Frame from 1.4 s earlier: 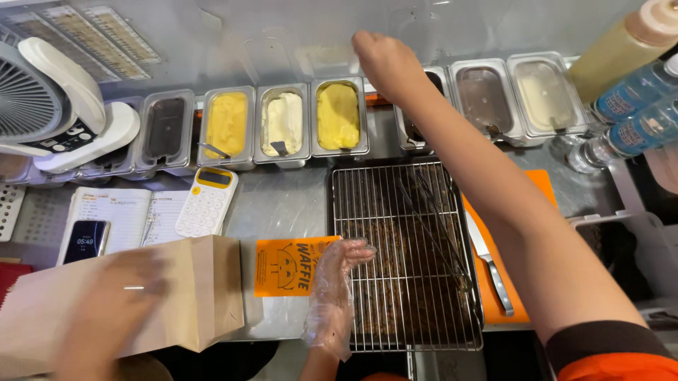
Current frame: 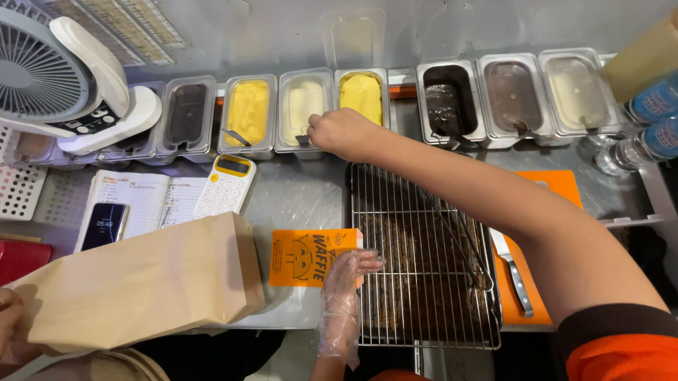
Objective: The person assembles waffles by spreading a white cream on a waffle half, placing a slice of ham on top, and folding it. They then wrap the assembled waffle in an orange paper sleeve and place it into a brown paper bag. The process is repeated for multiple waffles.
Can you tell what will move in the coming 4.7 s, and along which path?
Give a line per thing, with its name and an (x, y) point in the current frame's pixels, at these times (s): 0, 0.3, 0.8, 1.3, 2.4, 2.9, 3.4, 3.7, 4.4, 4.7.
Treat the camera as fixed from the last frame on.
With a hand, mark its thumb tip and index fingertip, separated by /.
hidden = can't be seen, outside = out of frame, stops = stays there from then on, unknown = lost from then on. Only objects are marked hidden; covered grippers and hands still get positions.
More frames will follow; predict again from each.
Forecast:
metal tongs: (458, 235) (458, 235) (458, 235) (548, 248) outside outside outside outside outside (598, 373)
round golden waffle: hidden hidden hidden outside outside outside outside outside (438, 264) (439, 260)
left hand: (354, 253)/(367, 252) (359, 258)/(374, 258) (369, 260)/(384, 258) (401, 246)/(415, 248) outside outside outside outside (411, 231)/(417, 218) (485, 326)/(486, 280)
right hand: (325, 137)/(324, 133) (323, 142)/(323, 139) (353, 179)/(362, 174) (459, 233)/(483, 210) outside outside outside outside (531, 377)/(534, 348) (543, 349)/(538, 339)

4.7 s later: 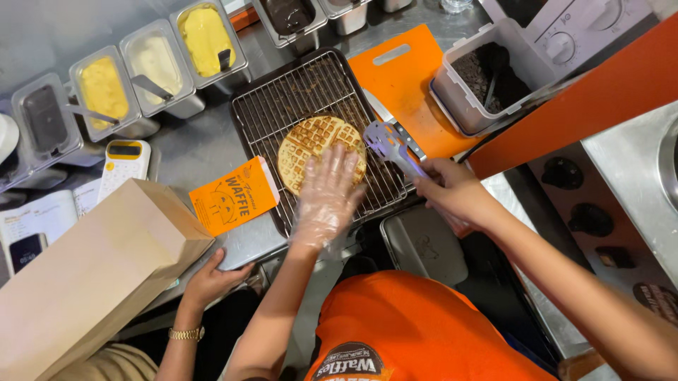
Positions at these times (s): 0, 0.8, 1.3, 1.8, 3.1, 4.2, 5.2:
round golden waffle: (321, 155) (323, 168) (364, 158) (334, 140) (329, 212) (348, 166) (342, 163)
left hand: (361, 184)/(347, 145) (339, 153)/(343, 131) (351, 155)/(355, 137) (162, 189)/(162, 174) (195, 172)/(192, 158) (318, 164)/(305, 138) (213, 175)/(209, 164)
right hand: (414, 179)/(414, 175) (417, 189)/(419, 170) (387, 172)/(386, 150) (376, 176)/(381, 172) (384, 191)/(386, 179) (399, 166)/(405, 149) (399, 166)/(406, 158)

